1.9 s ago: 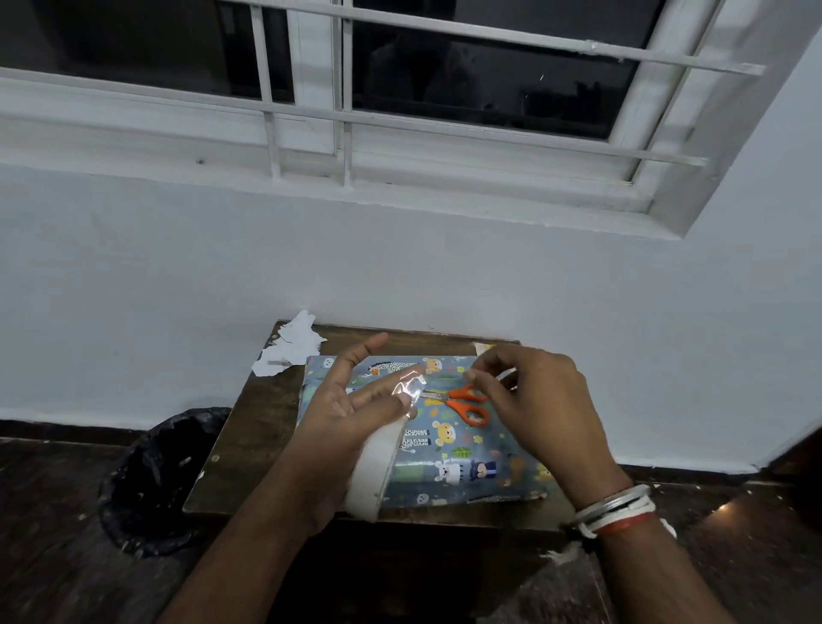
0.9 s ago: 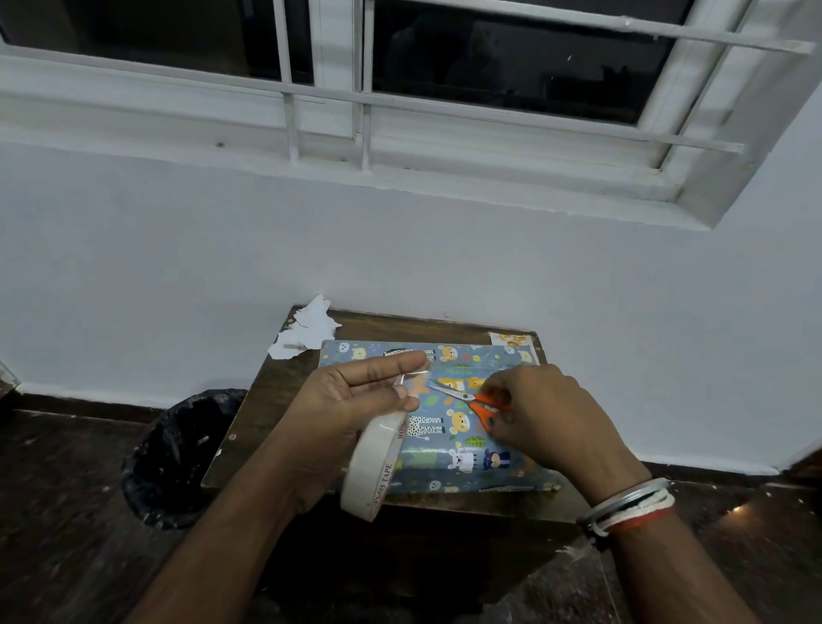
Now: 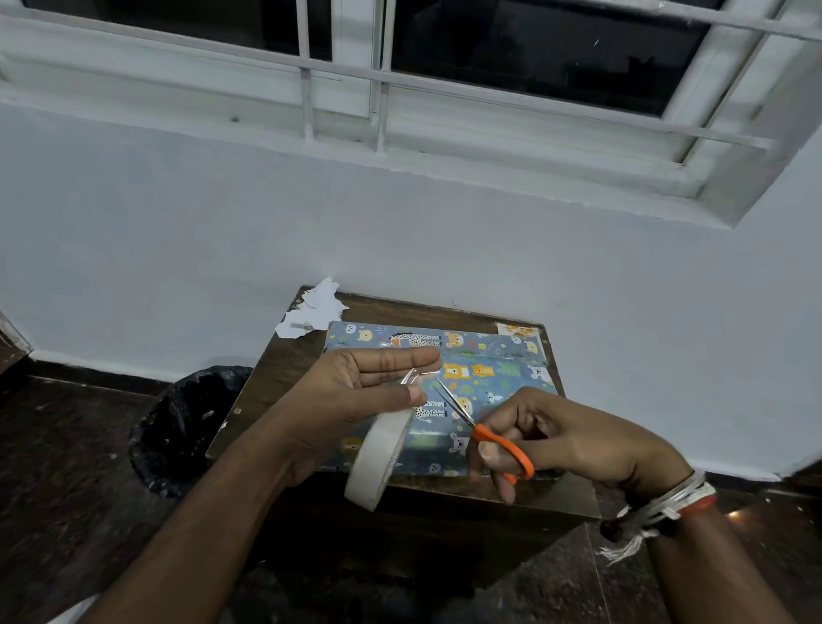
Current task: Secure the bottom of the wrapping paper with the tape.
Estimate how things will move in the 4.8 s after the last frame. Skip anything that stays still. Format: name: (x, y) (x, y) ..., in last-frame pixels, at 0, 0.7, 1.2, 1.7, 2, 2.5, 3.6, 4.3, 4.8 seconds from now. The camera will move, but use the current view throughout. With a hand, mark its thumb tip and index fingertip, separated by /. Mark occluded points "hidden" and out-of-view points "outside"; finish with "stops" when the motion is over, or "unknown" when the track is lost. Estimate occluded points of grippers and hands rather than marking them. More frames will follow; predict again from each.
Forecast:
roll of clear tape: (378, 458) (381, 471) (384, 475) (386, 474) (392, 476) (395, 473) (385, 475) (343, 436) (309, 458)
orange-handled scissors: (484, 435) (477, 437) (485, 439) (480, 436) (479, 436) (479, 438) (486, 443) (489, 376) (520, 376)
left hand: (420, 400)/(435, 358) (432, 411)/(451, 372) (435, 415)/(454, 373) (432, 413)/(454, 370) (429, 413)/(451, 368) (427, 409)/(445, 384) (419, 411)/(440, 364) (369, 385)/(361, 313) (336, 392)/(322, 303)
right hand: (478, 454)/(474, 476) (471, 460)/(470, 475) (478, 466)/(479, 480) (479, 462)/(480, 478) (480, 465)/(482, 477) (480, 467)/(482, 479) (482, 461)/(476, 479) (497, 381)/(507, 389) (354, 321)/(344, 311)

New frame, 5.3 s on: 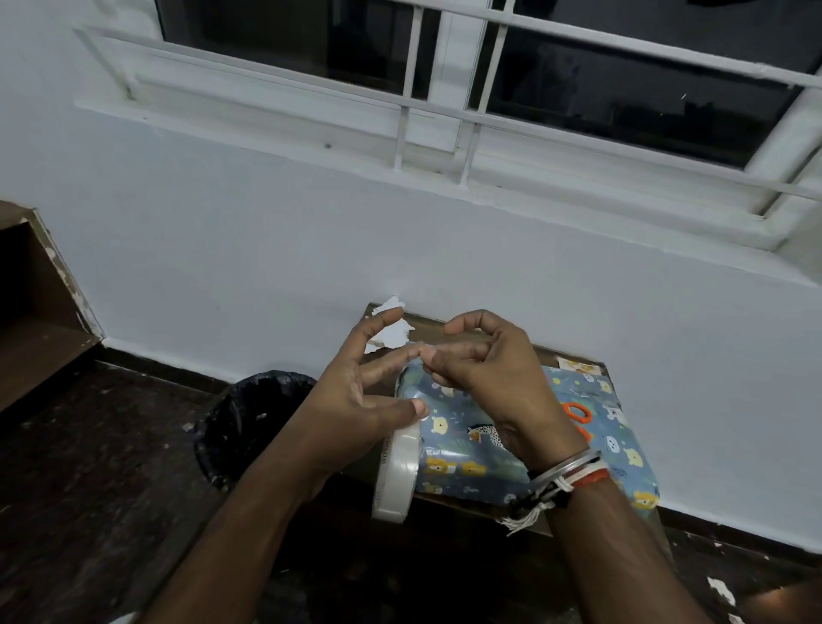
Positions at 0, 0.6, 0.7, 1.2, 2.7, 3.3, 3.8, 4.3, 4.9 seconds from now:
gift box in blue animal-print paper: (501, 440) (501, 440) (501, 440) (501, 440) (506, 431) (547, 406) (545, 338) (551, 344) (584, 341)
roll of clear tape: (398, 471) (391, 455) (390, 456) (391, 459) (464, 586) (491, 596) (473, 477) (467, 481) (477, 543)
left hand: (420, 409)/(406, 314) (411, 392)/(377, 313) (407, 392)/(377, 313) (413, 392)/(382, 314) (514, 588)/(491, 501) (526, 546)/(490, 408) (503, 439)/(469, 335) (508, 450)/(456, 338) (497, 501)/(446, 446)
right hand: (426, 349)/(447, 329) (425, 357)/(427, 308) (425, 361)/(424, 312) (468, 345)/(471, 331) (551, 380)/(545, 373) (604, 460)/(629, 395) (544, 414)/(597, 363) (531, 426)/(602, 376) (560, 461)/(562, 441)

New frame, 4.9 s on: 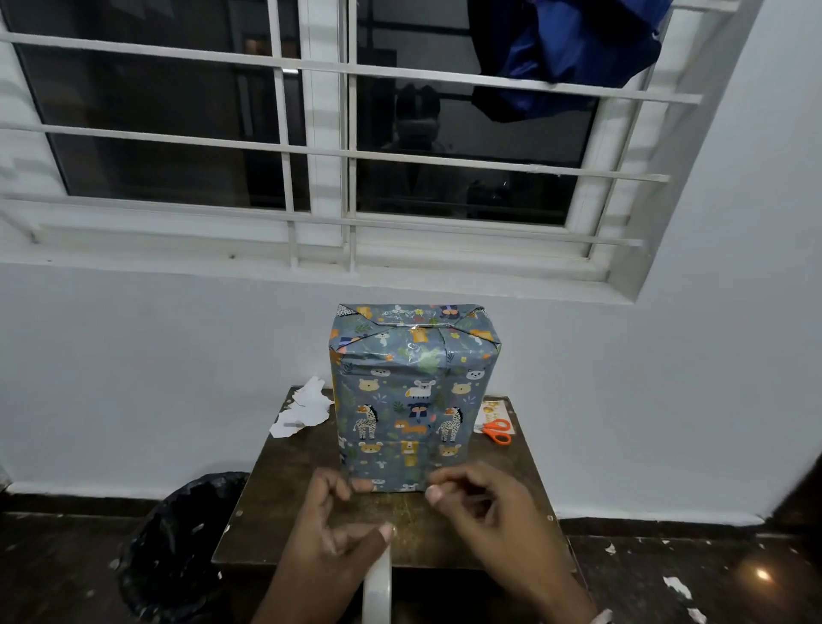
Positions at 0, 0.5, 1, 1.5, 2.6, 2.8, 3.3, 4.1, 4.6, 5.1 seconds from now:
roll of clear tape: (378, 588) (400, 597) (411, 599) (407, 593) (391, 575) (391, 574) (381, 578) (368, 585) (376, 594) (377, 597)
orange-handled scissors: (495, 431) (495, 431) (495, 431) (495, 431) (490, 445) (490, 453) (499, 497) (458, 554) stops
left hand: (389, 545)/(346, 506) (413, 539)/(390, 505) (430, 533)/(413, 490) (433, 529)/(414, 469) (415, 499)/(416, 462) (415, 507)/(417, 459) (409, 510)/(415, 458) (398, 518)/(417, 477) (409, 526)/(425, 489) (408, 529)/(428, 491)
right hand: (428, 494)/(431, 476) (411, 513)/(407, 516) (434, 489)/(432, 493) (462, 480)/(481, 483) (496, 443)/(493, 426) (494, 458)/(500, 444) (503, 513)/(512, 498) (453, 566)/(454, 597) stops

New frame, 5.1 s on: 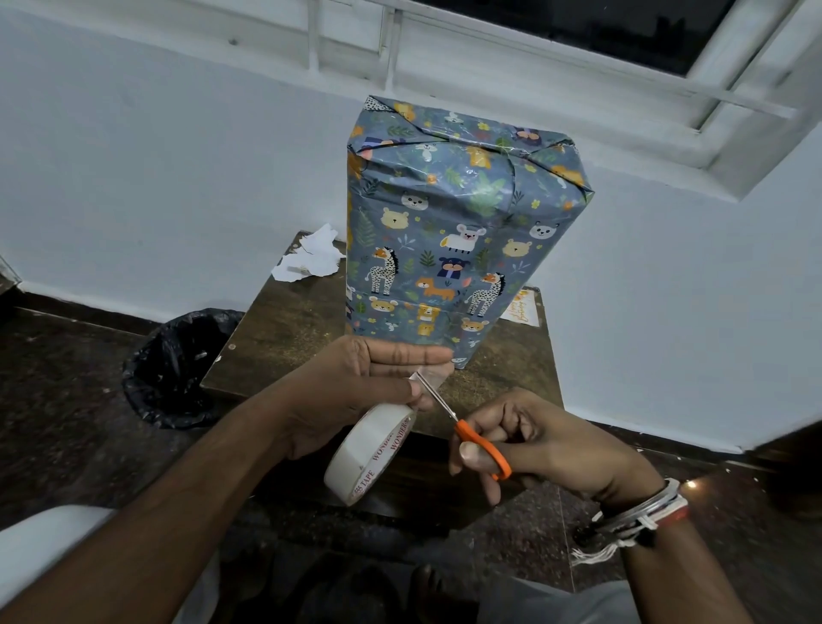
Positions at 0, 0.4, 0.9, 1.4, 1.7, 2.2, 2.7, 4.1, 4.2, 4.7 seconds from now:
roll of clear tape: (370, 454) (370, 457) (370, 458) (369, 460) (366, 458) (357, 457) (356, 464) (339, 496) (339, 502) (339, 391)
orange-handled scissors: (465, 430) (467, 433) (470, 430) (471, 433) (462, 433) (452, 434) (455, 432) hidden hidden (514, 441)
left hand: (415, 396)/(445, 362) (420, 397)/(447, 362) (416, 399)/(446, 365) (418, 401)/(448, 365) (414, 401)/(446, 357) (406, 398)/(439, 365) (407, 407)/(442, 368) (404, 420)/(413, 282) (412, 422)/(421, 273) (442, 295)/(440, 68)
right hand: (458, 448)/(452, 468) (459, 453)/(454, 472) (464, 448)/(457, 468) (464, 451)/(459, 468) (460, 454)/(453, 464) (447, 460)/(441, 466) (449, 450)/(439, 463) (417, 339)/(425, 324) (423, 334)/(435, 318) (576, 167)/(618, 132)

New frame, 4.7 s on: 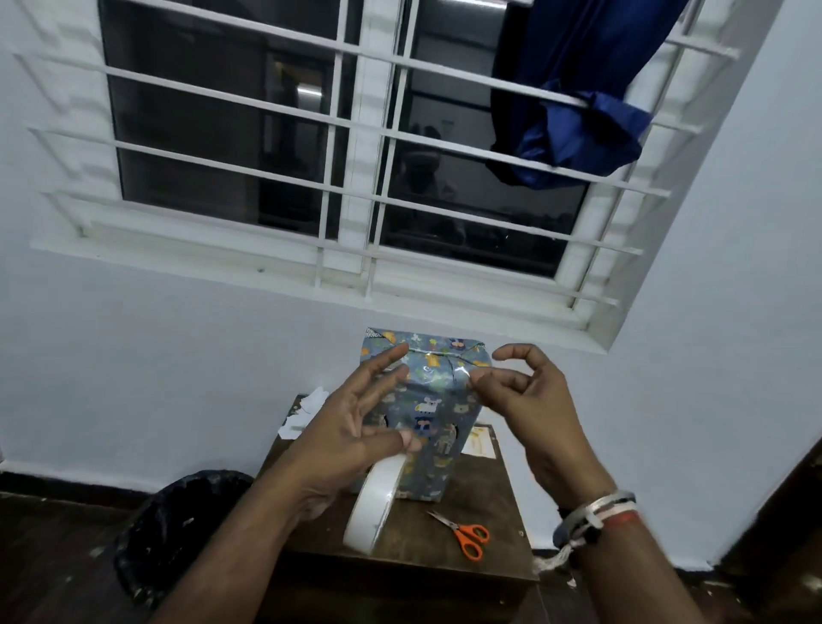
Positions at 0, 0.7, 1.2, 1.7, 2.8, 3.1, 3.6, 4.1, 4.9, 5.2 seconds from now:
roll of clear tape: (375, 502) (393, 465) (395, 479) (399, 474) (412, 598) (396, 619) outside (379, 615) (371, 619) outside
orange-handled scissors: (462, 534) (462, 534) (462, 534) (462, 534) (462, 534) (462, 534) (462, 534) (460, 528) (441, 579) (437, 582)
left hand: (421, 445)/(412, 348) (436, 421)/(421, 325) (436, 432)/(423, 348) (434, 423)/(418, 347) (444, 539)/(430, 486) (431, 563)/(413, 496) (409, 582)/(399, 525) (402, 551)/(413, 507) (400, 564)/(411, 523) (406, 573)/(416, 529)
right hand: (476, 374)/(492, 358) (473, 354)/(495, 331) (476, 365)/(497, 328) (466, 357)/(487, 351) (429, 484)/(435, 493) (422, 506)/(427, 514) (408, 536)/(425, 540) (475, 533)/(477, 533) (433, 623)/outside outside

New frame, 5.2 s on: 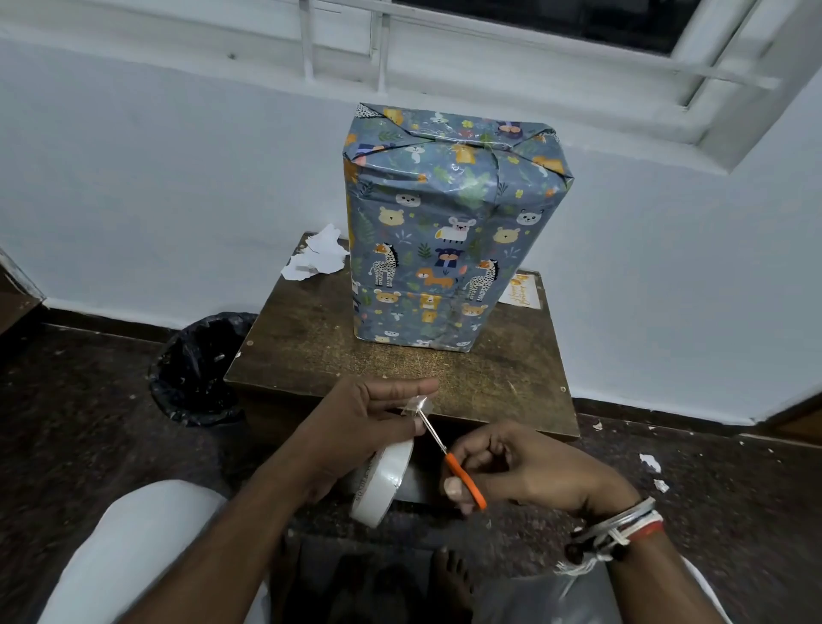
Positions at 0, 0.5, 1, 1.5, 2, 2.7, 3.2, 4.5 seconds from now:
roll of clear tape: (383, 482) (382, 482) (387, 499) (387, 499) (387, 500) (380, 493) (376, 484) (379, 491)
orange-handled scissors: (453, 463) (474, 462) (468, 462) (471, 463) (474, 463) (470, 458) (483, 447) (474, 449)
left hand: (420, 430)/(436, 385) (420, 432)/(438, 386) (424, 447)/(447, 397) (421, 442)/(441, 418) (423, 445)/(446, 409) (419, 441)/(441, 407) (414, 430)/(426, 387) (420, 440)/(449, 394)
right hand: (443, 489)/(447, 493) (460, 476)/(456, 486) (461, 488)/(455, 489) (463, 486)/(458, 490) (465, 485)/(463, 492) (464, 480)/(460, 478) (468, 469)/(467, 468) (456, 484)/(456, 455)

